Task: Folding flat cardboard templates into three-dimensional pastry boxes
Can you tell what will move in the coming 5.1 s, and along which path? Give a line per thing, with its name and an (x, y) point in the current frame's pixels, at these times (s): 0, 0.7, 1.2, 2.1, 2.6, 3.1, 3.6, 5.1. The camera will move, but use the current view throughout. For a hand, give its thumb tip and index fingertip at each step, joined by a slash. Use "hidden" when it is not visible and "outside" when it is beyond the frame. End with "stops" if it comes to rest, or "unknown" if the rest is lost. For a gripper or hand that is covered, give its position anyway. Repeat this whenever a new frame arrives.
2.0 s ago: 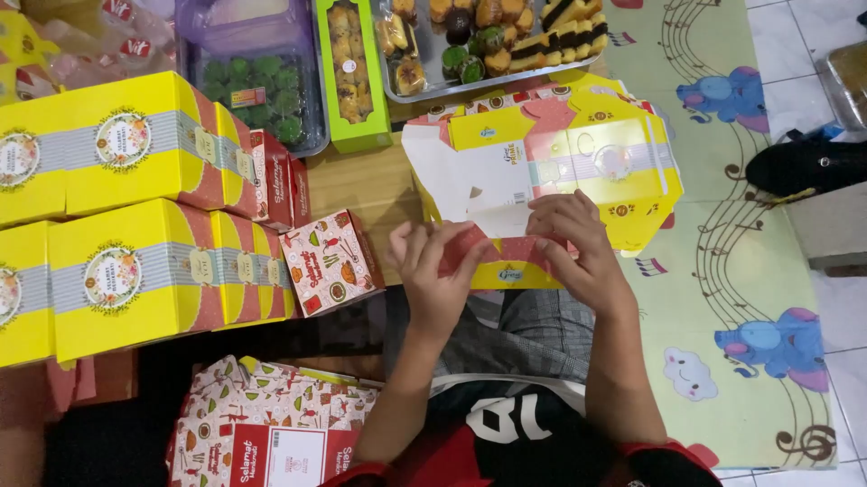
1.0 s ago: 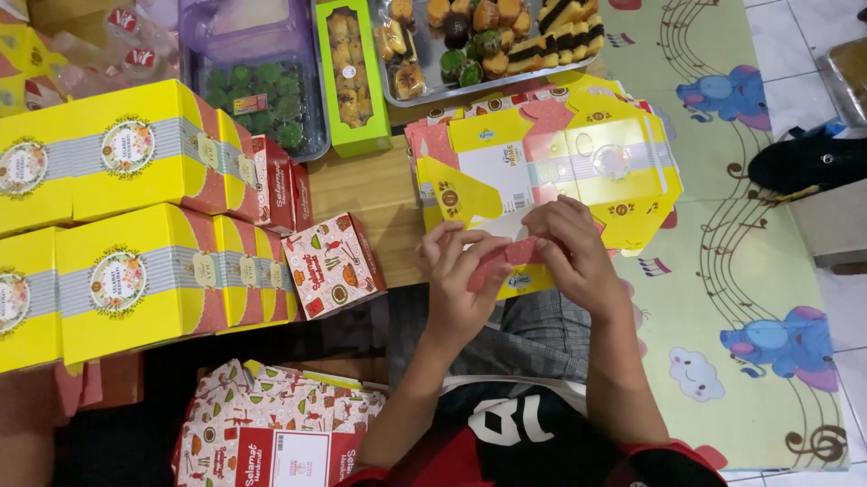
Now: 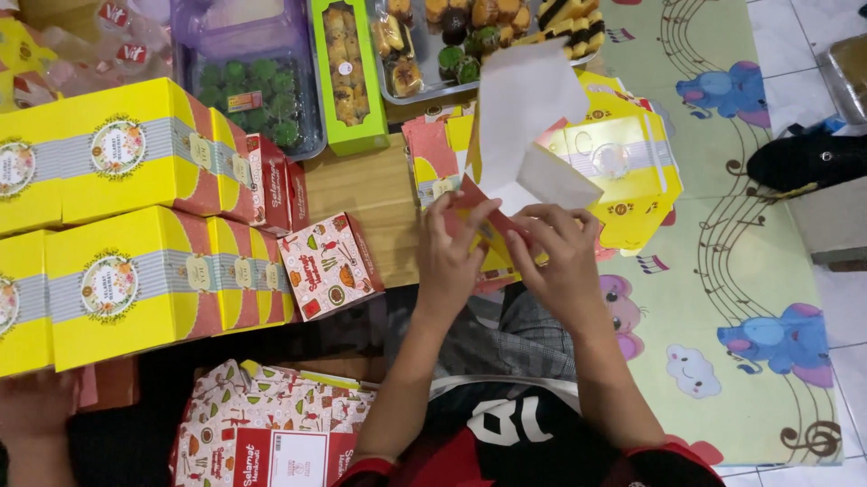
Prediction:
yellow and pink pastry box: (522, 169) (499, 190) (500, 190) (494, 196) (493, 190) (477, 222) (468, 218) (482, 218)
left hand: (483, 237)/(500, 200) (439, 196)/(447, 199) (454, 206)/(450, 186) (435, 209)/(437, 189) (431, 201)/(387, 158) (433, 205)/(430, 166) (412, 201)/(414, 203) (501, 241)/(497, 223)
right hand: (508, 233)/(509, 222) (564, 177)/(561, 172) (537, 187)/(546, 172) (558, 194)/(552, 188) (555, 193)/(592, 163) (453, 260)/(479, 227) (452, 269)/(452, 254) (510, 229)/(495, 216)

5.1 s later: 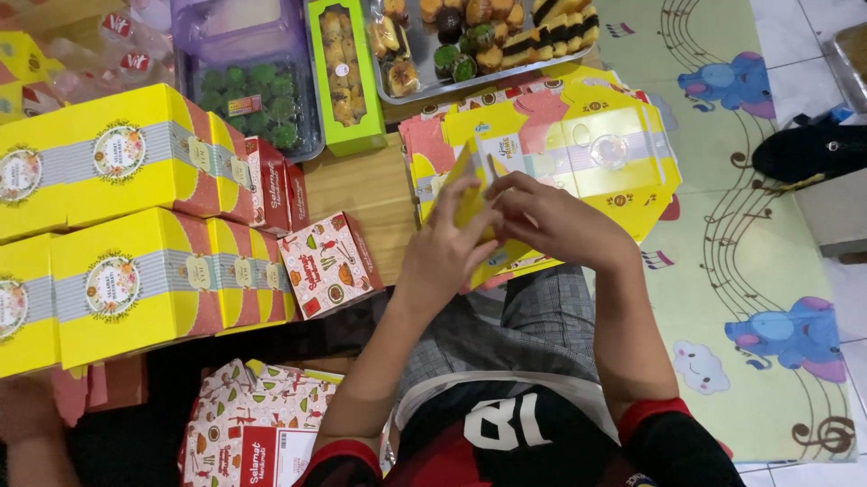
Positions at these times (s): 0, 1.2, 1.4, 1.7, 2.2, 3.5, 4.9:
yellow and pink pastry box: (477, 216) (454, 229) (461, 232) (471, 237) (471, 241) (477, 195) (477, 200)
left hand: (496, 240)/(491, 222) (388, 232)/(405, 214) (393, 228)/(412, 215) (392, 230)/(414, 222) (395, 233)/(417, 223) (445, 238)/(436, 185) (455, 214)/(458, 203)
right hand: (505, 228)/(489, 215) (626, 239)/(560, 176) (547, 246)/(510, 231) (543, 224)/(548, 232) (520, 220)/(531, 217) (506, 221)/(517, 165) (493, 218)/(504, 175)

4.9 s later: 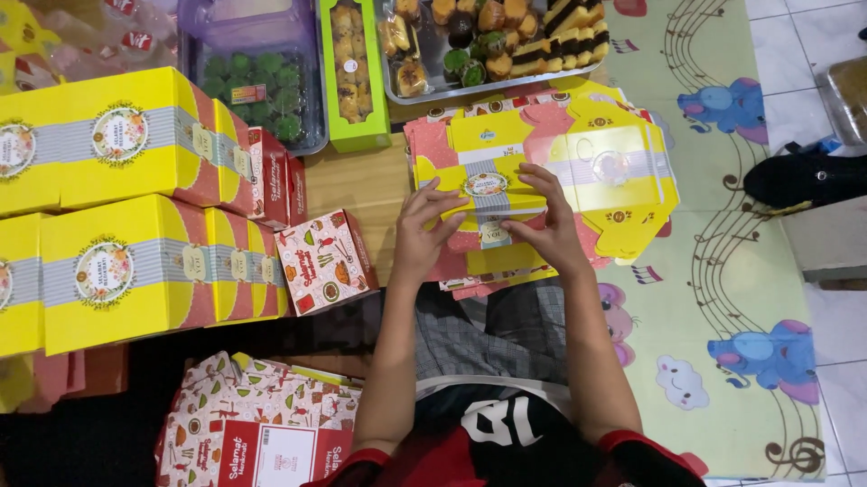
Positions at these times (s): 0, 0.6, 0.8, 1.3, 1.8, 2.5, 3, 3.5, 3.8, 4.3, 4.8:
yellow and pink pastry box: (488, 202) (489, 194) (489, 194) (488, 193) (486, 191) (489, 189) (498, 189) (499, 187) (496, 190) (497, 183) (500, 184)
left hand: (465, 214)/(468, 204) (483, 207)/(486, 198) (482, 202)/(483, 192) (485, 201)/(487, 194) (477, 198)/(482, 189) (486, 210)/(489, 196) (457, 218)/(470, 193) (485, 240)/(484, 208) (489, 247)/(485, 220) (491, 244)/(485, 208) (493, 247)/(493, 220)
right hand: (501, 220)/(516, 178) (495, 209)/(533, 159) (490, 213)/(534, 181) (491, 208)/(540, 185) (500, 220)/(539, 179) (503, 219)/(539, 180) (527, 195)/(547, 187) (530, 195)/(537, 194) (529, 200)/(536, 196) (494, 215)/(556, 182) (519, 205)/(563, 176)

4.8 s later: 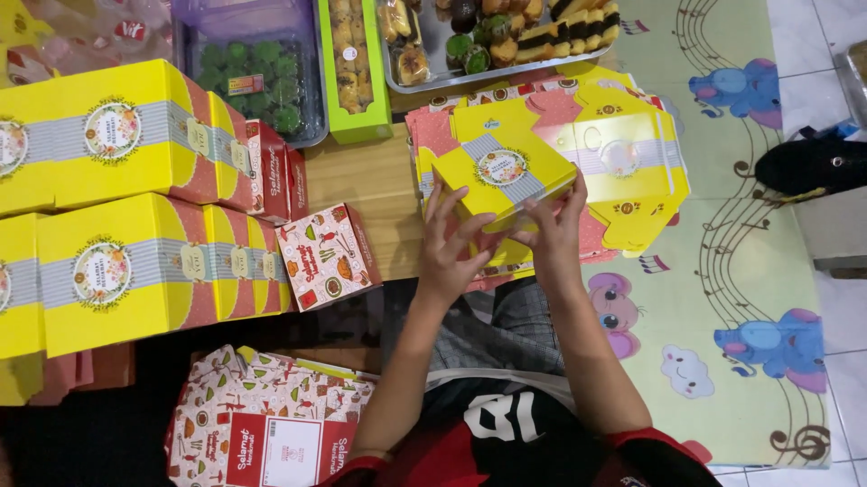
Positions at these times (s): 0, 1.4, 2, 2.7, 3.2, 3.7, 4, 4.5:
yellow and pink pastry box: (503, 177) (481, 181) stops
left hand: (496, 242)/(495, 215) (460, 220)/(458, 198) (446, 208)/(448, 186) (458, 226)/(459, 205) (461, 224)/(463, 207) (453, 222)/(447, 191) (451, 222)/(444, 195) (425, 218)/(423, 200)
right hand: (522, 199)/(567, 168) (514, 215)/(512, 205) (530, 202)/(534, 177) (512, 216)/(512, 200) (516, 214)/(512, 202) (518, 215)/(513, 199) (518, 215)/(513, 201) (549, 207)/(552, 185)

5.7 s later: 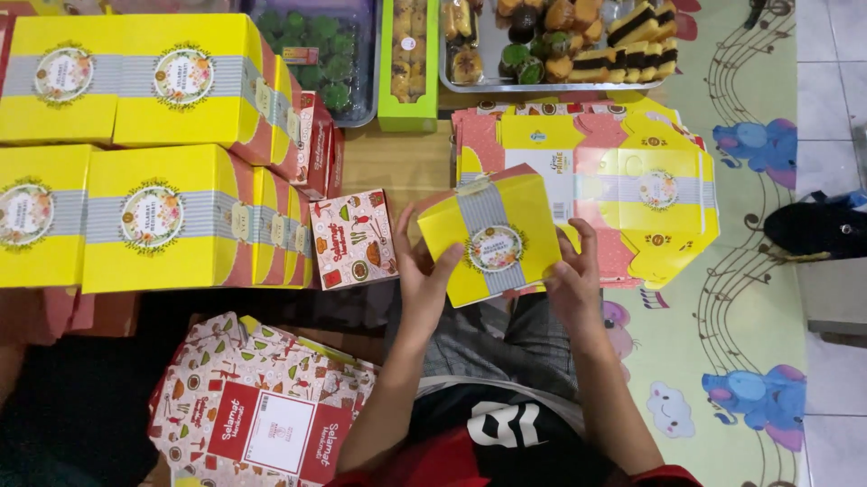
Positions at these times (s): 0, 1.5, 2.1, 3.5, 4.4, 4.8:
yellow and pink pastry box: (490, 239) (323, 244) (318, 243) (323, 236) stops
flat yellow box template with white back: (589, 189) (589, 189) (589, 189) (589, 189) (582, 196) (581, 210)
left hand: (462, 245)/(413, 205) (296, 277)/(304, 277) (286, 286)/(283, 289) (470, 304)/(478, 298) (527, 292)/(533, 254) (523, 290)/(530, 254)
right hand: (559, 264)/(572, 223) (357, 242)/(378, 211) (373, 241)/(376, 216) (525, 242)/(522, 222) (674, 264)/(686, 268) (667, 282)/(681, 280)

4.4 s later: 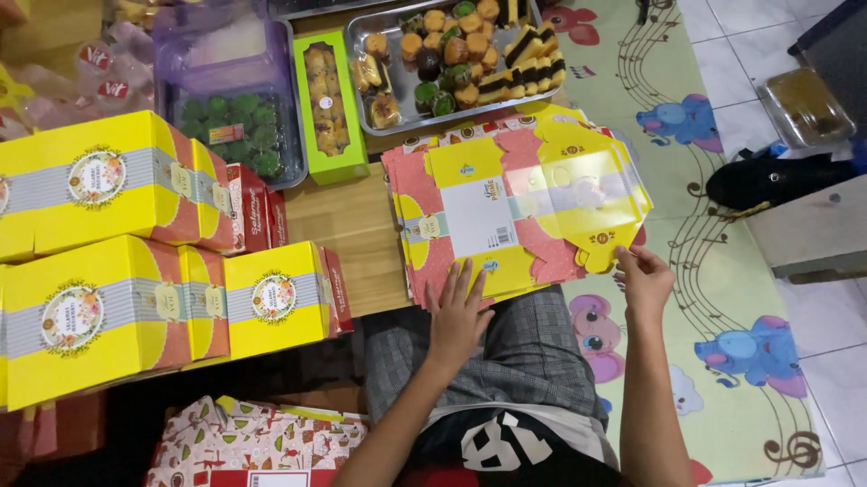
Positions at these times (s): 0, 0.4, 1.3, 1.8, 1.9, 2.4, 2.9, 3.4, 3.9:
flat yellow box template with white back: (526, 204) (528, 217) (584, 214) (484, 214) (485, 211) (486, 202) (487, 200) stops
left hand: (492, 308)/(487, 272) (488, 308)/(484, 272) (488, 291)/(493, 280) (442, 256)/(429, 262) (448, 250)/(433, 235) (488, 261)/(486, 229) (483, 262)/(490, 230) (487, 259)/(484, 227) (483, 265)/(483, 229)
right hand: (620, 249)/(634, 249) (619, 267)/(632, 262) (589, 264)/(561, 165) (459, 227)/(469, 200) (463, 221)/(467, 196) (513, 203)/(498, 185) (557, 226)/(579, 197) (496, 262)/(487, 242) (485, 241)/(485, 209)

